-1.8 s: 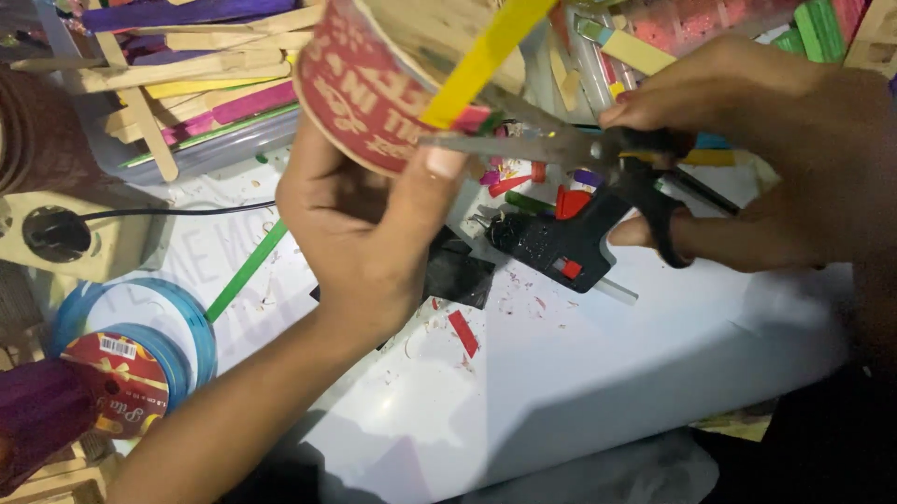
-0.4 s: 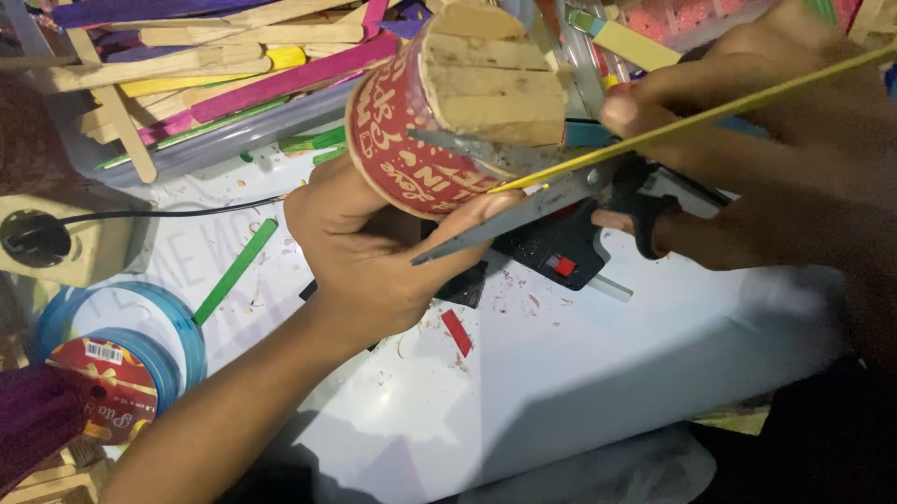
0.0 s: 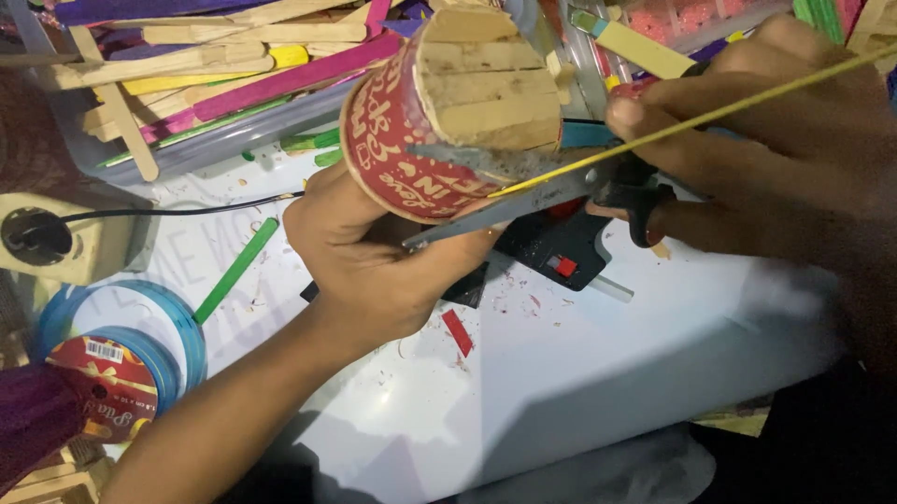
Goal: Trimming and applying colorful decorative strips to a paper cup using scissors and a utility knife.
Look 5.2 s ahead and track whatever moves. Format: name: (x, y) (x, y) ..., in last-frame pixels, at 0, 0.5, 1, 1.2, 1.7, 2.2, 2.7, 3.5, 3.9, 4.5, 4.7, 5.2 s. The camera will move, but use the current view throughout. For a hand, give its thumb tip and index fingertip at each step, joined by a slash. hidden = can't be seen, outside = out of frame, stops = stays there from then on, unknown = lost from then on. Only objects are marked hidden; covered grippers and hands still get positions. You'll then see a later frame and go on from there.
red printed paper cup with wooden base: (448, 116) (451, 121) (466, 133) (468, 138) (471, 135) (470, 148) (464, 141) (470, 146) (473, 145) (471, 149) (468, 140) (433, 96)
black-handled scissors: (586, 179) (583, 179) (579, 192) (579, 197) (578, 193) (570, 206) (566, 198) (565, 202) (570, 209) (560, 206) (549, 197) (648, 97)
yellow craft stick: (697, 122) (700, 148) (706, 177) (710, 189) (709, 182) (709, 204) (704, 193) (706, 198) (712, 209) (707, 201) (703, 170) (514, 222)
left hand: (500, 208)/(468, 189) (499, 219)/(474, 196) (518, 227)/(479, 208) (519, 229)/(482, 207) (520, 222)/(473, 207) (524, 232)/(468, 236) (518, 223)/(482, 197) (525, 228)/(485, 198) (528, 232)/(478, 219) (521, 231)/(487, 207) (514, 224)/(488, 190) (466, 188)/(454, 182)
right hand: (611, 198)/(626, 126) (631, 209)/(631, 122) (626, 201)/(616, 126) (636, 222)/(619, 130) (622, 216)/(609, 134) (634, 226)/(609, 150) (627, 227)/(605, 140) (610, 236)/(601, 152) (616, 219)/(602, 145) (608, 236)/(601, 156) (601, 226)/(594, 142) (582, 167)/(624, 86)

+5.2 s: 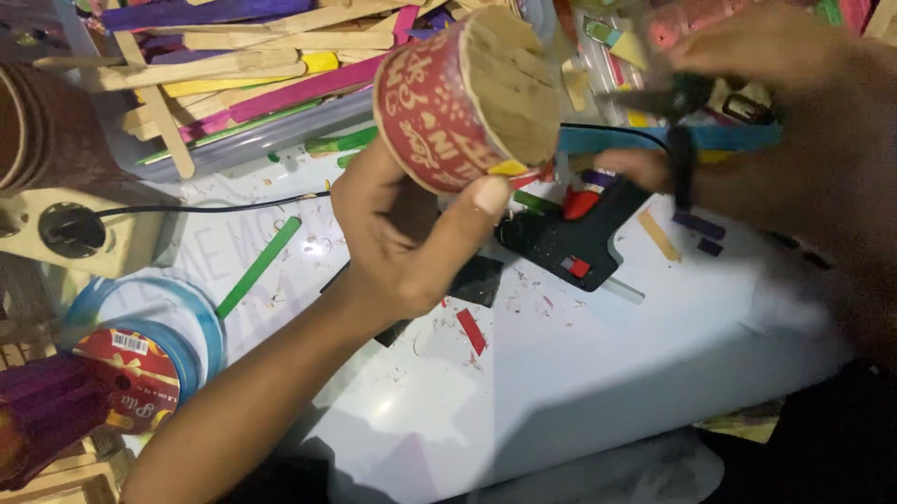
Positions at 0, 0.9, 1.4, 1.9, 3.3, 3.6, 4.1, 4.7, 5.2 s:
red printed paper cup with wooden base: (467, 101) (455, 77) (456, 62) (467, 96) (486, 102) (555, 139) (557, 147) (557, 152) (476, 93)
black-handled scissors: (670, 104) (691, 95) (624, 109) stops
yellow craft stick: (526, 223) (150, 316) stops
cream utility knife: (624, 46) (624, 46) (624, 46) (767, 57) (693, 81) (677, 105) (653, 117) (646, 115) (698, 69)
left hand: (496, 187)/(482, 181) (453, 145)/(459, 116) (455, 136)/(449, 106) (394, 95)/(465, 62) (529, 180)/(509, 158) (568, 207)/(566, 171) (561, 207)/(562, 185) (568, 216)/(564, 196) (495, 149)/(489, 153)
right hand: (599, 172)/(640, 94) (752, 157)/(709, 76) (696, 86)/(703, 27) (771, 111)/(742, 88) (643, 139)/(642, 114) (604, 170)/(615, 154) (584, 194)/(595, 192) (589, 210)/(605, 188) (694, 109)/(694, 144)

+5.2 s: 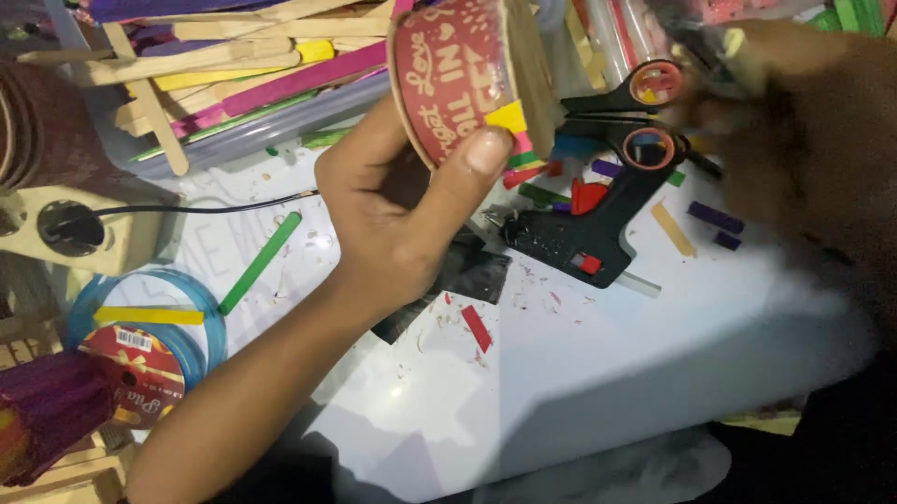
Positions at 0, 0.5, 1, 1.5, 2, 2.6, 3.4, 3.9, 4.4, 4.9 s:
red printed paper cup with wooden base: (469, 84) (506, 106) (524, 118) (531, 126) (538, 136) (538, 132) (539, 153) (536, 152) (513, 142) (538, 156)
cream utility knife: (715, 53) (644, 167) (629, 162) (608, 166) (611, 188) (605, 187) (609, 205) (604, 205) (638, 210) (612, 209)
left hand: (490, 145)/(485, 148) (511, 176)/(518, 168) (506, 174)/(529, 137) (504, 174)/(528, 117) (508, 187)/(539, 149) (511, 192)/(535, 155) (508, 208)/(533, 140) (506, 204)/(529, 153) (491, 219)/(514, 156) (503, 221)/(533, 150)
right hand: (709, 94)/(709, 132) (641, 146)/(692, 180) (682, 161)/(607, 175) (641, 171)/(577, 178) (649, 184)/(584, 198) (643, 190)/(582, 209) (629, 203)/(583, 220) (637, 186)/(578, 219) (682, 241)/(618, 228) (613, 259)/(660, 210)

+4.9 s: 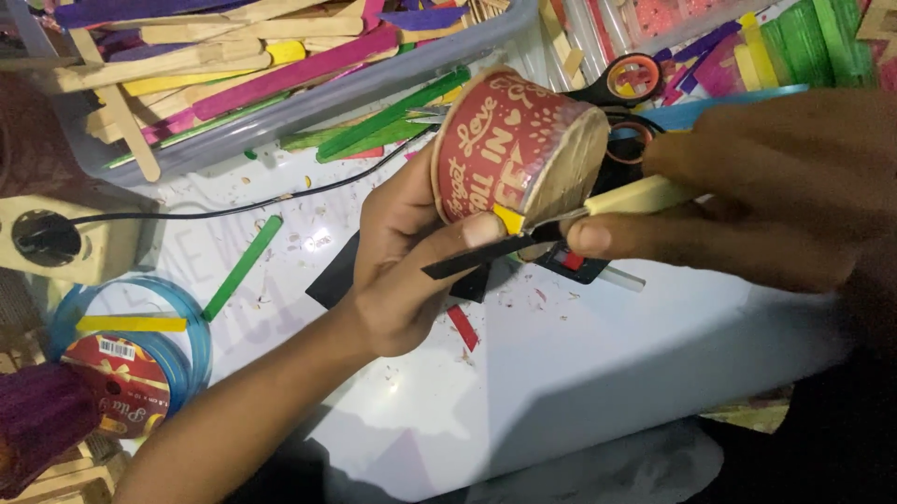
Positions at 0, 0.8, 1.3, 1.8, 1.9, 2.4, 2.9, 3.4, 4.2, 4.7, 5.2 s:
red printed paper cup with wooden base: (520, 157) (518, 155) (510, 156) (510, 156) (504, 159) (518, 163) (510, 162) (520, 170) (503, 171) stops
cream utility knife: (600, 207) (586, 217) (591, 219) (593, 212) (606, 202) (582, 227) (592, 209) (586, 223) (601, 221) (615, 238) (624, 184)
left hand: (485, 223)/(516, 150) (485, 226)/(510, 132) (474, 231)/(488, 81) (472, 226)/(488, 84) (465, 236)/(486, 90) (477, 231)/(498, 107) (468, 228)/(499, 132) (480, 238)/(501, 114) (462, 243)/(499, 114) (468, 247)/(492, 99) (464, 243)/(493, 130)
right hand: (602, 257)/(648, 207) (622, 200)/(563, 235) (634, 255)/(583, 214) (628, 243)/(618, 232) (621, 219)/(677, 231) (646, 231)/(563, 241) (622, 246)/(576, 215) (617, 267)/(595, 221) (607, 273)/(612, 191) (663, 267)/(584, 249) (618, 206)/(689, 223)

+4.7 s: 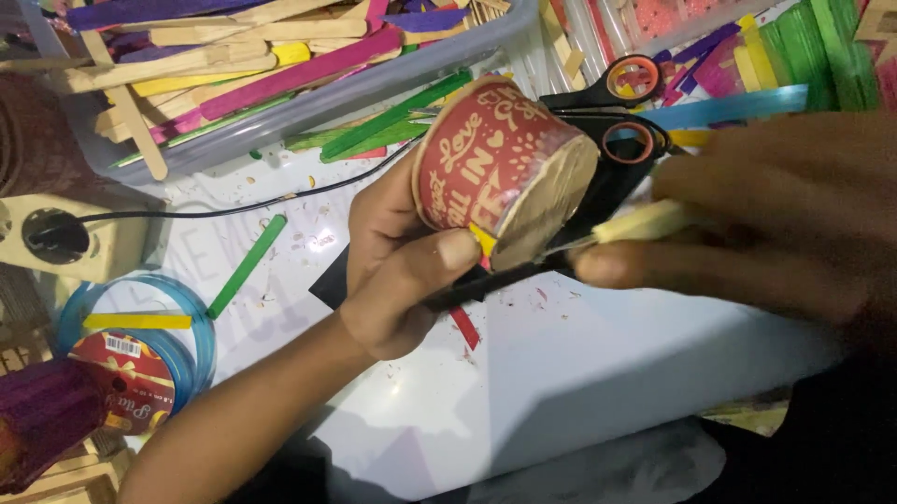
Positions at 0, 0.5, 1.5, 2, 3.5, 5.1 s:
red printed paper cup with wooden base: (503, 171) (497, 167) (437, 119) (547, 199) (304, 89) (486, 169)
cream utility knife: (610, 234) (621, 181) (719, 46) (672, 173) (651, 86) (651, 86)
small black sandpaper piece: (465, 283) (465, 283) (465, 283) hidden (381, 274) (466, 97)
left hand: (464, 242)/(489, 98) (461, 239)/(490, 128) (452, 154)/(452, 138) (537, 217)/(551, 232) (375, 40)/(302, 90) (423, 130)/(395, 130)
right hand: (660, 263)/(580, 245) (615, 203)/(687, 220) (677, 72)/(663, 92) (564, 232)/(579, 160) (430, 249)/(448, 293) (579, 109)/(504, 126)

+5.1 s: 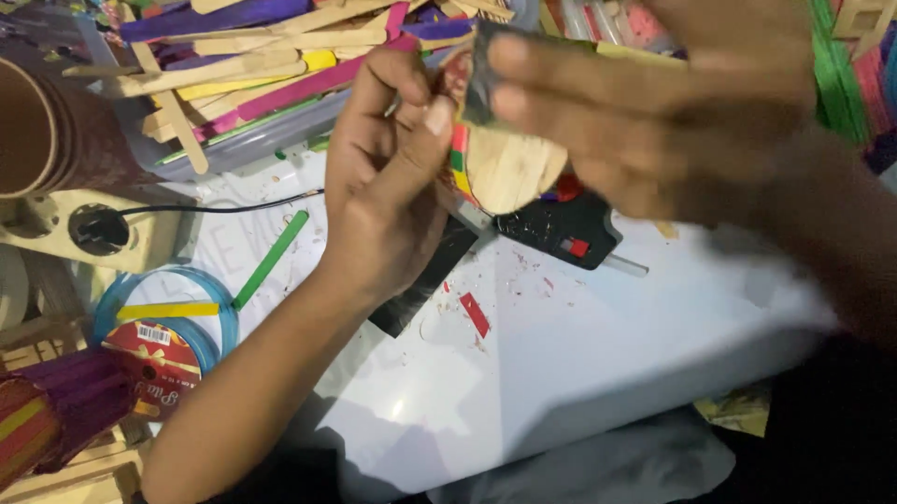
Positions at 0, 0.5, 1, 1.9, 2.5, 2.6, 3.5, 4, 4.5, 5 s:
red printed paper cup with wooden base: (502, 147) (512, 160) (490, 84) (484, 121) (474, 113) (482, 117) (505, 89) (510, 106) (544, 79) (397, 40)
small black sandpaper piece: (491, 73) (493, 108) (541, 26) (528, 75) (544, 59) (543, 56) (561, 33) (586, 56) (619, 96) (515, 364)
left hand: (448, 113)/(423, 115) (474, 137)/(425, 146) (482, 121)/(456, 57) (522, 176)/(471, 115) (513, 166)/(442, 62) (522, 187)/(452, 56) (541, 164)/outside (522, 194)/(524, 48) (540, 204)/outside (325, 97)/outside
right hand: (581, 95)/(516, 111) (632, 44)/(533, 96) (599, 28)/outside (535, 85)/(520, 49) (536, 88)/(535, 41) (543, 80)/(539, 40) (558, 90)/(562, 60) (566, 129)/(608, 75) (573, 152)/(624, 13) (524, 348)/(482, 315)

